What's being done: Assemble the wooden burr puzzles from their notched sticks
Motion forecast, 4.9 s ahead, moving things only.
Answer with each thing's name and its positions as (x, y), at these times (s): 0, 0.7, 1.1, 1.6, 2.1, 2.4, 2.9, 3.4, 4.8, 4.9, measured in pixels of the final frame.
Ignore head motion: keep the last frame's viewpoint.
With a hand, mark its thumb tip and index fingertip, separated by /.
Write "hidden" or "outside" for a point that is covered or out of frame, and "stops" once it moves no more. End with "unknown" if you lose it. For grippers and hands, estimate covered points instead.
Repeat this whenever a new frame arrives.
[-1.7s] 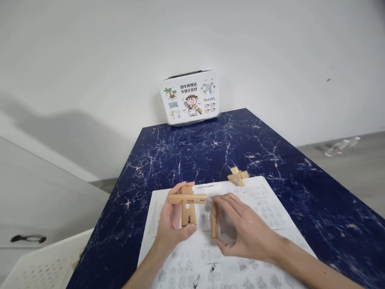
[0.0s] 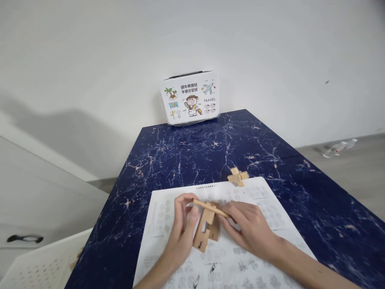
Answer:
flat wooden stick with closed slot: (212, 209) (219, 214) (221, 222) (229, 239) (232, 229) (232, 228) (225, 211) (226, 210) (172, 194) (169, 193)
flat wooden stick with side notch: (204, 230) (213, 223) (210, 229) (213, 243) (214, 230) (214, 230) (200, 205) (204, 219) hidden hidden
flat wooden stick with side notch: (215, 228) (215, 228) (215, 228) (215, 228) (215, 228) (215, 228) (215, 228) (215, 221) (169, 200) (167, 199)
left hand: (194, 207)/(197, 200) (214, 223)/(213, 216) (217, 236)/(213, 226) (217, 235)/(209, 219) (210, 221)/(205, 220) (210, 221)/(204, 220) (195, 202)/(192, 204) (199, 211)/(200, 210) (176, 195)/(173, 186) (172, 193)/(168, 186)
right hand: (223, 215)/(221, 218) (217, 219)/(208, 208) (216, 227)/(216, 227) (230, 233)/(213, 234) (230, 224)/(212, 221) (231, 225)/(216, 223) (222, 208)/(218, 190) (225, 213)/(219, 208) (223, 215)/(213, 205) (224, 215)/(213, 205)

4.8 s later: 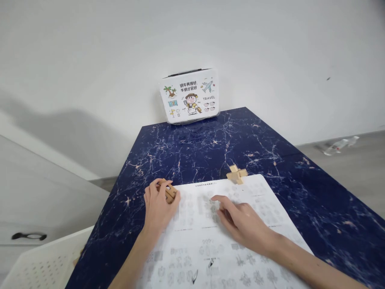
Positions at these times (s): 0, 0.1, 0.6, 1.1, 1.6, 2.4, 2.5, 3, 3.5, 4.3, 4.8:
flat wooden stick with closed slot: (171, 192) (168, 191) (165, 190) (161, 189) stops
flat wooden stick with side notch: (168, 197) (166, 197) (164, 197) (157, 197) stops
short pale notched wooden stick: (236, 176) (236, 176) (236, 176) (233, 174) (212, 198) (205, 213) (204, 213) (204, 214) (204, 214) (216, 202) (214, 199)
short pale notched wooden stick: (242, 173) (242, 173) (242, 173) (236, 174) (214, 196) (207, 213) (207, 214) (206, 215) (206, 212) (197, 200) (196, 197)
short pale notched wooden stick: (234, 170) (234, 170) (234, 170) (233, 168) (210, 196) (205, 219) (204, 219) (202, 218) (201, 217) (192, 202) (198, 206)
left hand: (175, 192)/(173, 184) (172, 191)/(168, 184) (171, 189)/(162, 184) (184, 195)/(182, 187) (197, 206)/(196, 194) (215, 238)/(207, 200) (214, 236)/(207, 199) (207, 223)/(208, 199) (209, 223)/(205, 197) (194, 199)/(195, 191) (205, 212)/(193, 189)
right hand: (222, 212)/(212, 202) (222, 212)/(212, 202) (225, 201)/(220, 191) (231, 184)/(231, 170) (219, 210)/(215, 211) (215, 223)/(211, 214) (216, 221)/(209, 213) (219, 218)/(208, 211) (217, 217)/(208, 205) (219, 217)/(216, 188) (216, 212)/(213, 190)

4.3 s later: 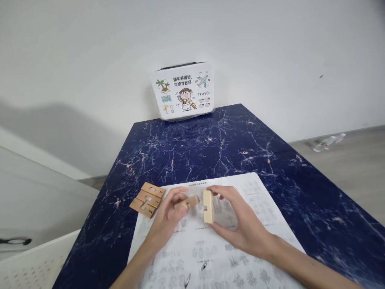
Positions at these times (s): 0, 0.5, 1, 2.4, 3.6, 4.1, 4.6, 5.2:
short pale notched wooden stick: (208, 206) (206, 202) (205, 200) (205, 200) (188, 239) (127, 238) (131, 234) (130, 233)
short pale notched wooden stick: (189, 203) (188, 199) (197, 209) (214, 205) (194, 231) (134, 228) (137, 225) (136, 224)
short pale notched wooden stick: (183, 206) (190, 209) (198, 219) (194, 208) (180, 237) (122, 244) (126, 241) (125, 241)
left hand: (186, 203)/(188, 192) (198, 215)/(185, 191) (206, 233)/(196, 200) (199, 221)/(194, 197) (195, 249)/(193, 220) (141, 240)/(127, 225) (142, 233)/(127, 223) (141, 233)/(119, 216)
right hand: (212, 220)/(209, 191) (210, 214)/(206, 192) (211, 214)/(207, 207) (214, 199)/(209, 194) (218, 205)/(211, 202) (216, 209)/(210, 208) stops

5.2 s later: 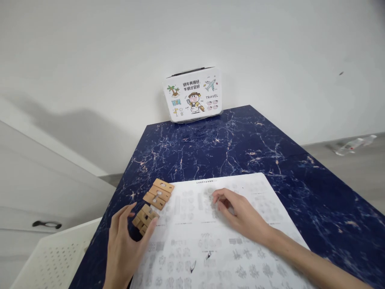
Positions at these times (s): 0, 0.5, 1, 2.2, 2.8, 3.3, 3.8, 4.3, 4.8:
flat wooden stick with closed slot: (164, 185) (164, 185) (164, 185) (164, 185) (164, 185) (164, 185) (174, 189) (184, 191) (204, 202)
flat wooden stick with side notch: (154, 201) (154, 201) (154, 201) (154, 201) (154, 201) (154, 201) (162, 207) (170, 214) (186, 233)
flat wooden stick with side notch: (159, 193) (159, 193) (159, 193) (159, 193) (159, 193) (159, 193) (169, 197) (178, 202) (197, 217)
short pale notched wooden stick: (144, 218) (148, 211) (145, 218) stops
short pale notched wooden stick: (140, 225) (145, 219) (140, 224) stops
left hand: (153, 218)/(136, 203) (160, 207)/(147, 193) (125, 185)/(134, 174) (149, 178)/(150, 174) (150, 179)/(151, 175) (145, 175)/(154, 172) unknown

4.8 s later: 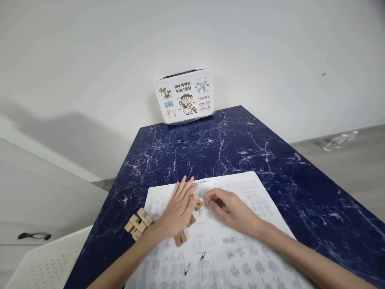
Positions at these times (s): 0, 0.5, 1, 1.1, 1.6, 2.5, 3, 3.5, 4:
flat wooden stick with closed slot: (198, 204) (202, 203) (203, 202) (205, 202) (206, 198) (203, 198) (209, 187) stops
flat wooden stick with side notch: (180, 237) (192, 237) (186, 223) (184, 220) (176, 212) (178, 209) (194, 196) (198, 197) (198, 198)
flat wooden stick with side notch: (190, 220) (198, 215) (195, 219) stops
left hand: (197, 197)/(201, 185) (200, 220)/(200, 195) (188, 237)/(183, 205) (187, 231)/(181, 202) (181, 215)/(176, 200) (177, 214)/(177, 203) (191, 200)/(199, 196) (194, 199)/(203, 195) (194, 198)/(204, 198)
right hand: (211, 202)/(207, 204) (210, 214)/(200, 206) (207, 213)/(204, 206) (207, 213)/(206, 206) (214, 204)/(209, 195) (210, 202)/(207, 202) (215, 192)/(210, 196) (215, 194)/(204, 180) (215, 196)/(203, 181)

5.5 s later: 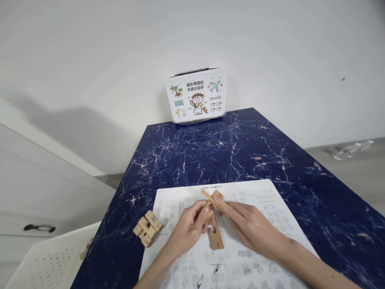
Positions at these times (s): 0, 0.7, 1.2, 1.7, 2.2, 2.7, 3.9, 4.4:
flat wooden stick with closed slot: (212, 200) (212, 202) (212, 201) (220, 207) (220, 206) (213, 200) (207, 202) (205, 201)
flat wooden stick with side notch: (212, 205) (212, 205) (213, 205) (219, 209) (220, 210) (213, 204) (206, 205) (206, 203)
flat wooden stick with side notch: (215, 233) (215, 233) (215, 233) (215, 233) (215, 233) (215, 233) (226, 205) (228, 208)
left hand: (212, 207)/(216, 215) (212, 207)/(212, 219) (212, 207)/(216, 217) (220, 213)/(219, 225) (222, 214)/(224, 225) (212, 206)/(217, 213) (208, 204)/(213, 210) (208, 206)/(213, 209)
right hand: (231, 218)/(213, 196) (228, 218)/(210, 197) (228, 214)/(212, 195) (227, 211)/(219, 192) (229, 210)/(222, 191) (224, 212)/(221, 191) (236, 213)/(221, 195) (233, 219)/(216, 188)

